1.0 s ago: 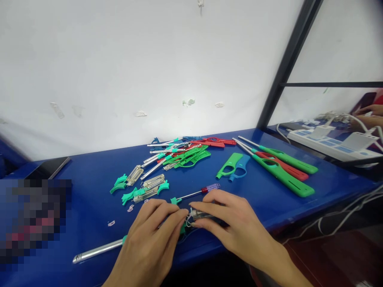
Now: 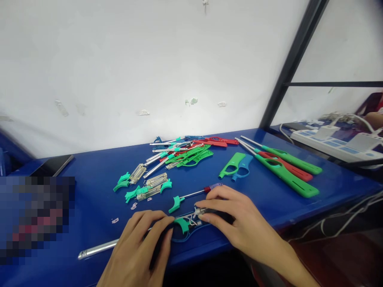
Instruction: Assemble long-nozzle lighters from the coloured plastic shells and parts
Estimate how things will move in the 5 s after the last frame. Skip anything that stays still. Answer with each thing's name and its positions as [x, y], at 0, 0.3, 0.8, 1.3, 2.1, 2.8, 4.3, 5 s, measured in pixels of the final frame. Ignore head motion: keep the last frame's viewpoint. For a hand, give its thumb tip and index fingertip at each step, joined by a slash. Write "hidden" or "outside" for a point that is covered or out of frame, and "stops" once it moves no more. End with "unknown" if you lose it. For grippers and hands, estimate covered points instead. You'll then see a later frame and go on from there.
left hand: [166, 231]/[175, 220] [168, 230]/[176, 219] [166, 230]/[175, 221] [164, 231]/[175, 218] [184, 226]/[198, 220] [169, 232]/[178, 218] [163, 235]/[176, 225] [163, 235]/[174, 221]
right hand: [201, 214]/[194, 210] [202, 214]/[193, 209] [203, 215]/[193, 211] [204, 213]/[191, 212] [204, 212]/[194, 216] [203, 213]/[198, 213] [206, 209]/[203, 215] [228, 176]/[216, 174]

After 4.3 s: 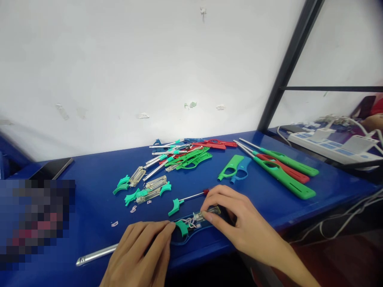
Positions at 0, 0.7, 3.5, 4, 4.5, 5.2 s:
blue long-nozzle lighter body: [172, 233] [172, 232] hidden hidden [165, 232] [165, 233]
blue plastic shell half: [241, 169] [241, 169] [241, 169] [240, 174] [235, 178] [190, 190]
green plastic shell half: [230, 167] [228, 171] [214, 169] stops
second blue plastic shell half: [193, 140] [193, 140] [206, 156] [216, 158] stops
right hand: [205, 212]/[203, 218] [227, 178]/[215, 177] [207, 158]/[208, 156] [243, 179]/[239, 168] [249, 181]/[244, 174] [212, 192]/[207, 187]

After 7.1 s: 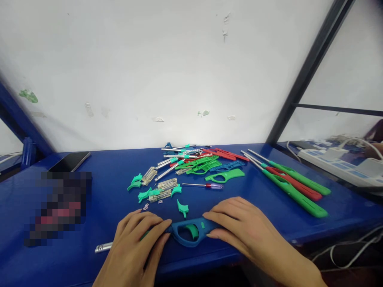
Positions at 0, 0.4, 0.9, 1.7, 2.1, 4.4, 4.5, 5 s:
left hand: [167, 234]/[173, 221] [164, 235]/[172, 223] [163, 232]/[174, 223] [162, 237]/[173, 229] [151, 235]/[159, 219] unknown
right hand: [209, 234]/[203, 218] [209, 235]/[202, 221] [208, 235]/[200, 223] [203, 242]/[197, 234] [208, 232]/[204, 236] [209, 240]/[199, 234] [207, 238]/[198, 232] [204, 223]/[195, 220]

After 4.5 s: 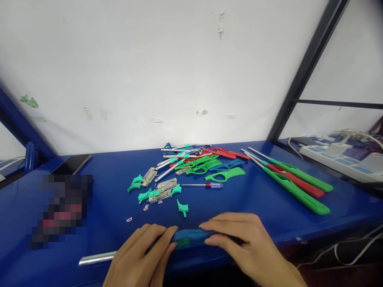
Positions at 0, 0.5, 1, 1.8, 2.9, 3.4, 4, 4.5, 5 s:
blue long-nozzle lighter body: [180, 238] [175, 235] [174, 231] [174, 231] [175, 233] stops
blue plastic shell half: [196, 235] [193, 231] [194, 227] [194, 227] [197, 226] stops
small screwdriver with red and clear handle: [206, 185] [206, 185] [205, 185] [214, 181] [245, 192] [243, 193] [244, 194] [244, 194] [245, 197]
left hand: [168, 242]/[179, 230] [169, 241]/[172, 221] [142, 186]/[147, 190] [158, 185]/[153, 177] [198, 218]/[205, 220] [201, 218]/[207, 223] [200, 220]/[208, 225] [203, 222]/[210, 228] [203, 223]/[209, 229]
right hand: [206, 238]/[197, 232] [203, 223]/[195, 220] [214, 190]/[207, 184] [222, 181]/[220, 179] [260, 179]/[255, 170] [257, 182]/[256, 172] [257, 183]/[258, 172] [257, 183]/[259, 172] [259, 188]/[257, 176]

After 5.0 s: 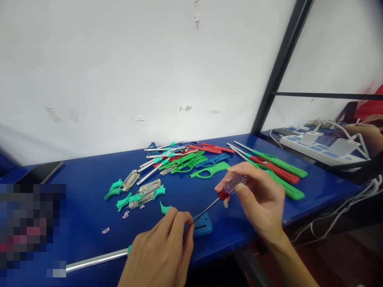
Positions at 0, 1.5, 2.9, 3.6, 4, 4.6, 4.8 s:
small screwdriver with red and clear handle: [219, 197] [213, 197] [209, 206] [204, 204] [202, 208] [200, 217] [203, 214]
left hand: [184, 226]/[191, 231] [196, 231]/[203, 216] [197, 232]/[204, 214] [197, 232]/[204, 215] [197, 232]/[202, 213] [196, 228]/[200, 215] [196, 229]/[202, 213]
right hand: [236, 185]/[232, 173] [210, 190]/[198, 181] [206, 196]/[201, 191] [200, 200]/[199, 186] [211, 198]/[202, 189] [212, 204]/[195, 202] [206, 204]/[200, 197]

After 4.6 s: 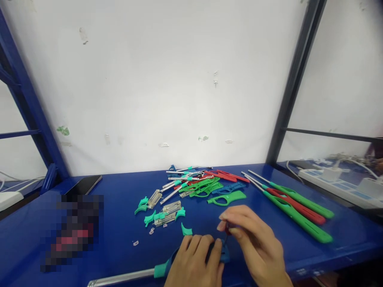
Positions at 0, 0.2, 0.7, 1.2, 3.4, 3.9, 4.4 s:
blue long-nozzle lighter body: [181, 260] [181, 261] [181, 260] [181, 260] [210, 210] hidden hidden
blue plastic shell half: [200, 254] [201, 256] [201, 256] [201, 255] [229, 219] hidden hidden
small screwdriver with red and clear handle: [227, 230] [229, 229] [231, 231] [232, 227] [224, 210] stops
right hand: [234, 226]/[222, 219] [229, 226]/[226, 215] [237, 226]/[232, 220] [231, 224]/[228, 215] [252, 231]/[238, 210] unknown

